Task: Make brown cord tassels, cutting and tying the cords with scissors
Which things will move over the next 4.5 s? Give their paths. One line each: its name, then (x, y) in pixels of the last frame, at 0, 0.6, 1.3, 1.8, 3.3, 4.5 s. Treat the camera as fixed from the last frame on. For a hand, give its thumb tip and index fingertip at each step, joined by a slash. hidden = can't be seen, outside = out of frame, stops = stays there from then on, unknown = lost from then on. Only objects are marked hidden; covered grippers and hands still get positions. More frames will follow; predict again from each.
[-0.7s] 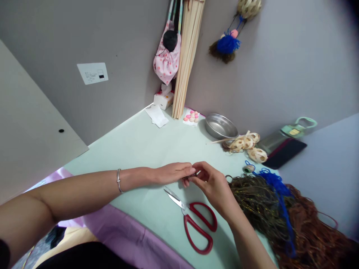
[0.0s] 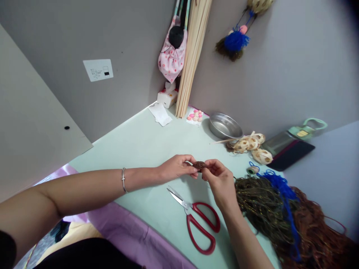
red-handled scissors: (195, 216) (195, 216) (195, 216) (195, 216) (195, 216) (244, 205)
small brown cord bundle (tassel): (198, 166) (200, 170) (192, 174) (197, 164) hidden hidden
single brown tying cord: hidden (201, 163) (204, 163) (207, 160) (217, 171) (216, 159)
left hand: (202, 171)/(198, 169) (203, 165)/(199, 165) (205, 163)/(203, 164) (201, 165)/(195, 162) (194, 157)/(186, 160) (199, 138)/(190, 142)
right hand: (200, 168)/(203, 165) (206, 168)/(202, 168) (198, 171)/(191, 166) (201, 170)/(200, 161) (243, 191)/(239, 182) (252, 198)/(226, 198)

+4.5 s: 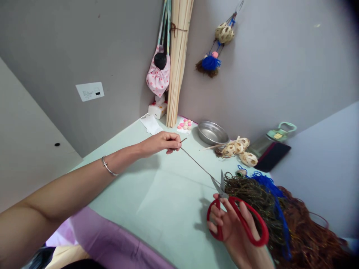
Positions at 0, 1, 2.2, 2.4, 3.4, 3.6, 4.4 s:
single brown tying cord: (199, 164) (184, 184) (205, 171) (199, 167) (189, 154) (192, 151) (188, 157)
left hand: (183, 146)/(176, 150) (193, 178)/(187, 182) (207, 173)/(201, 179) (202, 156)/(200, 162) (191, 152)/(190, 158) (191, 152)/(190, 158) (189, 154)/(187, 159)
right hand: (236, 200)/(215, 202) (190, 174)/(188, 171) (212, 167)/(210, 170) (205, 158)/(203, 162) (193, 150)/(191, 154) (196, 149)/(194, 153) (187, 156)/(189, 161)

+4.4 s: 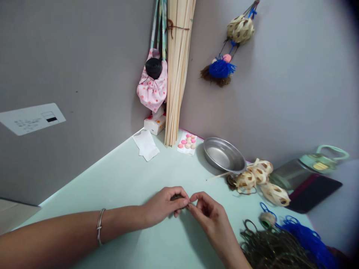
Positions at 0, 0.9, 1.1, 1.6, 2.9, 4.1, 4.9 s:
small brown cord bundle (tassel): (177, 199) (180, 204) (179, 195) (193, 223) (188, 199) (196, 192) (190, 200)
single brown tying cord: (189, 203) (191, 200) (191, 198) (194, 203) hidden hidden (208, 217)
left hand: (191, 201)/(187, 206) (191, 196)/(187, 200) (185, 182)/(183, 186) (194, 194)/(190, 200) (186, 200)/(186, 201) (191, 212)/(188, 215) (193, 207)/(185, 197)
right hand: (188, 202)/(190, 208) (190, 206)/(189, 213) (190, 205)/(190, 217) (208, 199)/(209, 216) (195, 204)/(197, 213) (189, 202)/(188, 207) (193, 205)/(188, 209)

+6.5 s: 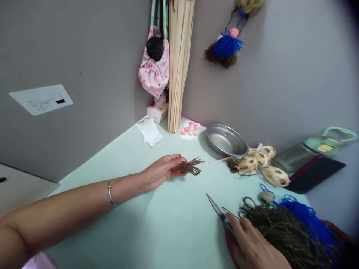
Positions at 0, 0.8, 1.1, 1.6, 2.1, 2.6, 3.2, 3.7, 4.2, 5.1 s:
red-handled scissors: (230, 228) (232, 192) (196, 179) (206, 175) (216, 179) (194, 195) (205, 188) (202, 189) (201, 189) (199, 198)
small brown cord bundle (tassel): (190, 167) (189, 179) (191, 174) (193, 172) (178, 157) (173, 151) (183, 165) (179, 158) (181, 166) (175, 156)
left hand: (186, 159)/(186, 164) (190, 172)/(184, 178) (192, 175)/(187, 179) (183, 165)/(177, 171) (180, 160)/(174, 167) (174, 152)/(164, 164) (186, 169)/(184, 174) (181, 162)/(173, 169) (186, 172)/(178, 172) (178, 160)/(172, 161)
right hand: (237, 237)/(222, 217) (225, 194)/(225, 175) (183, 183)/(194, 165) (198, 175)/(202, 167) (220, 179)/(207, 165) (217, 195)/(178, 186) (223, 183)/(193, 183) (214, 185)/(189, 180) (208, 182)/(189, 182) (202, 191)/(184, 188)

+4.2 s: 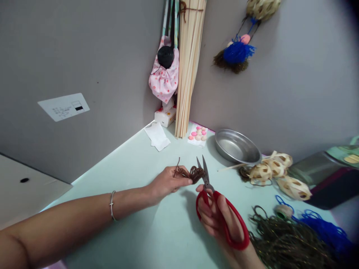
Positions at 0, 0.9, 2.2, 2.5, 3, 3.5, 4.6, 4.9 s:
red-handled scissors: (213, 200) (211, 210) (217, 212) (212, 214) (214, 215) (211, 210) (210, 216) (206, 215)
small brown cord bundle (tassel): (190, 173) (183, 162) (186, 166) (186, 167) (186, 167) (190, 176) (185, 168) (187, 174)
left hand: (195, 179)/(186, 179) (187, 167)/(180, 167) (189, 167)/(181, 172) (190, 170)/(187, 170) (189, 170)/(186, 170) (192, 179)/(190, 179) (192, 174)/(189, 178) (196, 185)/(194, 182)
right hand: (219, 192)/(198, 190) (213, 202)/(193, 196) (231, 198)/(199, 205) (205, 211)/(188, 204) (211, 217)/(189, 212) (227, 196)/(192, 206) (219, 205)/(192, 214) (213, 208)/(188, 214)

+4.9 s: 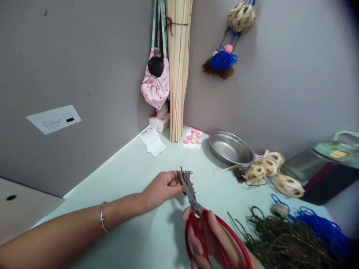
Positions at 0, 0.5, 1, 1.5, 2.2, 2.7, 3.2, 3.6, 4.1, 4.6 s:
red-handled scissors: (202, 220) (217, 207) (221, 198) (218, 206) (208, 213) (220, 203) (218, 202) (221, 200) (213, 209) (218, 202)
small brown cord bundle (tassel): (182, 179) (188, 184) (195, 196) (180, 167) (185, 180) (183, 176) (192, 193) (184, 176) (191, 200) (184, 187)
left hand: (191, 190)/(190, 187) (191, 186)/(185, 190) (200, 203)/(195, 199) (181, 167)/(166, 176) (188, 182)/(171, 188) (184, 174)/(170, 181) (194, 193)/(190, 195) (185, 175)/(183, 179) (193, 192)/(193, 193) (188, 180)/(186, 190)
right hand: (208, 213)/(184, 221) (210, 202)/(199, 196) (204, 196)/(208, 184) (231, 217)/(199, 195) (225, 222)/(189, 200) (219, 207)/(205, 191) (201, 199)/(206, 186) (205, 197)/(211, 185) (198, 206)/(200, 189) (205, 199)/(208, 185)

